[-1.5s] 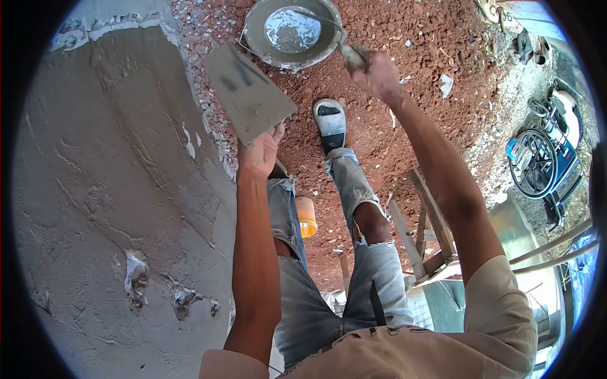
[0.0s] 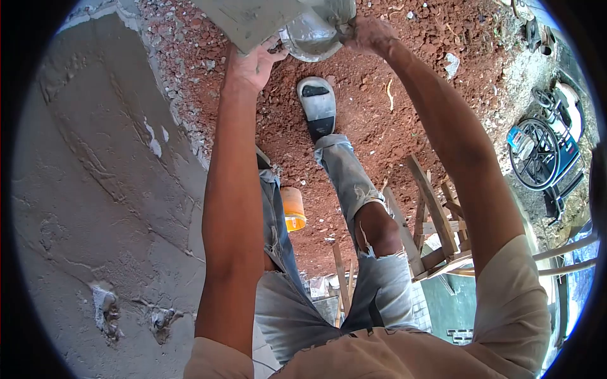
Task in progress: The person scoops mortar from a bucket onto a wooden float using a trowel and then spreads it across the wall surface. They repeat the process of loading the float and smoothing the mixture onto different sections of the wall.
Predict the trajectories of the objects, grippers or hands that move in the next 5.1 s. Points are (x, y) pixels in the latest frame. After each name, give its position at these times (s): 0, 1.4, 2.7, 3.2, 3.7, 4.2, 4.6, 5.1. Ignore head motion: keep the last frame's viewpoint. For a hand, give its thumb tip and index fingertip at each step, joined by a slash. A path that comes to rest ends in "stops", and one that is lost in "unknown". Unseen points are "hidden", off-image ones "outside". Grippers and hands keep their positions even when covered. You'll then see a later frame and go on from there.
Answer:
rectangular plastering float: (249, 14) (267, 65) (233, 177) (164, 143) (164, 132) (169, 133) (169, 119) (171, 204)
mortar scooping trowel: (340, 31) (302, 71) (317, 54) stops
left hand: (252, 18)/(263, 11) (283, 108)/(291, 87) (257, 231)/(269, 213) (240, 251)/(229, 249) (229, 247)/(221, 247) (223, 244)/(215, 244) (221, 243)/(214, 244) (231, 249)/(221, 249)
right hand: (344, 38)/(351, 30) (290, 173)/(315, 134) (244, 189)/(224, 186) (167, 144)/(167, 145) (164, 135)/(168, 137) (168, 133)/(172, 133) (170, 118)/(172, 118) (172, 198)/(175, 199)

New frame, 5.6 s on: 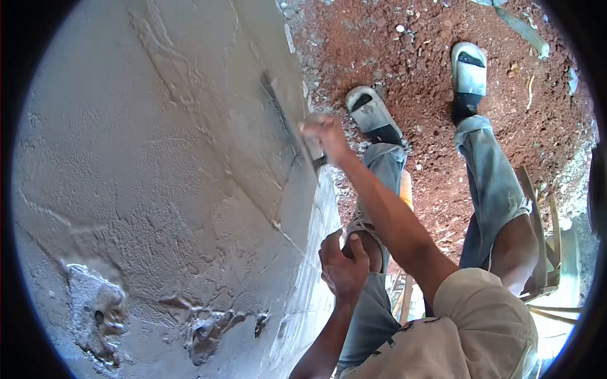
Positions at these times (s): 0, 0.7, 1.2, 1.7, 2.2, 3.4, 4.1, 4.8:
rectangular plastering float: (295, 125) (240, 205) (292, 171) (221, 161) (187, 280) (94, 133) (240, 59) (578, 186)
left hand: (356, 238)/(343, 233) (376, 254)/(355, 249) (379, 247)/(358, 241) (373, 248)/(352, 238) (379, 240)/(356, 235) (383, 241)/(362, 230) (361, 244)/(346, 232) (488, 312)/(535, 280)
right hand: (301, 123)/(304, 127) (251, 192)/(257, 189) (291, 166)/(292, 172) (230, 154)/(242, 164) (220, 274)/(228, 263) (137, 185)/(162, 145) (241, 48)/(257, 63) unknown

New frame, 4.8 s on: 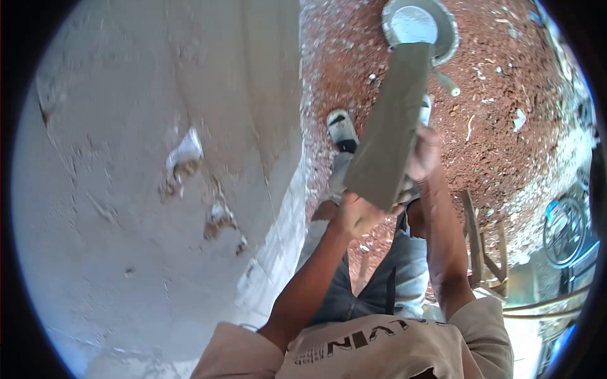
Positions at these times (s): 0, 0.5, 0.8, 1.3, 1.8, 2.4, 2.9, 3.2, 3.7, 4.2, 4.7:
rectangular plastering float: (392, 128) (374, 84) (348, 9) (402, 20) (407, 31) (369, 23) (422, 55) (421, 61) (405, 58) (398, 67) (410, 132)
mortar scooping trowel: (437, 74) (437, 74) (435, 64) (458, 33) (449, 48) (439, 51) (441, 67) (443, 67) (461, 65) (446, 70) (443, 87)
left hand: (364, 175)/(393, 173) (378, 119)/(381, 110) (358, 27)/(356, 21) (395, 19)/(398, 15) (405, 21)/(409, 16) (376, 43)/(376, 36) (424, 83)/(431, 78) (418, 92)/(426, 88) (396, 93)/(408, 87) (386, 107)/(399, 97) (391, 186)/(407, 170)
right hand: (414, 119)/(397, 113) (454, 71)/(468, 71) (440, 76)/(448, 67) (462, 41)/(465, 39) (450, 51)/(457, 55) (451, 60)/(452, 72) (442, 100)/(446, 101) (445, 102)/(452, 94) (471, 96)/(466, 98) (453, 84)/(455, 77) (436, 144)/(415, 135)

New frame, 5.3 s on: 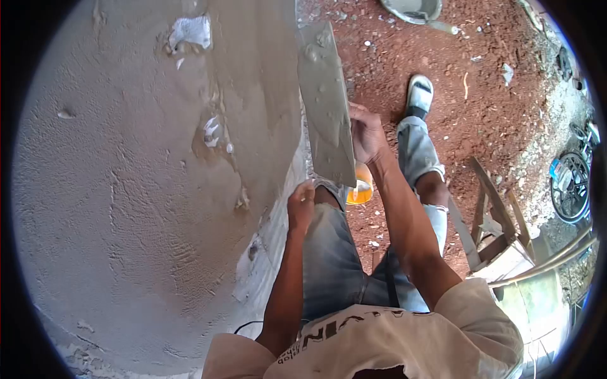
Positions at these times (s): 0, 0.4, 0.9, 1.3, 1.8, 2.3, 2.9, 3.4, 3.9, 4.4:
rectangular plastering float: (326, 104) (260, 128) (283, 109) (244, 122) (265, 87) (154, 159) (209, 81) (294, 70) (257, 94) (268, 60)
left hand: (315, 183)/(312, 180) (323, 204)/(308, 202) (322, 199)/(315, 195) (324, 197)/(315, 196) (322, 203)/(316, 197) (321, 192)/(311, 191) (319, 205)/(313, 197) (311, 190)/(303, 188) (312, 187)/(303, 185) (307, 184)/(300, 181)
right hand: (348, 102)/(328, 98) (269, 135)/(268, 134) (285, 105)/(283, 109) (252, 133)/(252, 130) (270, 96)/(277, 98) (198, 161)/(191, 149) (237, 101)/(244, 90) (293, 66)/(297, 68) (274, 98)/(275, 99) (277, 65)/(278, 65)

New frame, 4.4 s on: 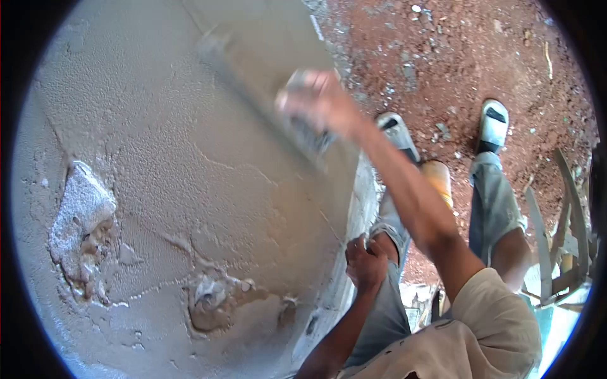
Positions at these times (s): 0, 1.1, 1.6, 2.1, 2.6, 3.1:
rectangular plastering float: (266, 95) (321, 240) (283, 202) (358, 198) (264, 101) (489, 347)
left hand: (373, 240)/(364, 234) (392, 251)/(380, 247) (396, 257)/(385, 251) (386, 250)/(376, 245) (384, 252)/(370, 246) (386, 288)/(382, 282)
right hand: (284, 99)/(287, 95) (334, 245)/(335, 238) (307, 205)/(312, 200) (360, 169)/(362, 177) (262, 93)/(271, 102) (496, 360)/(515, 318)

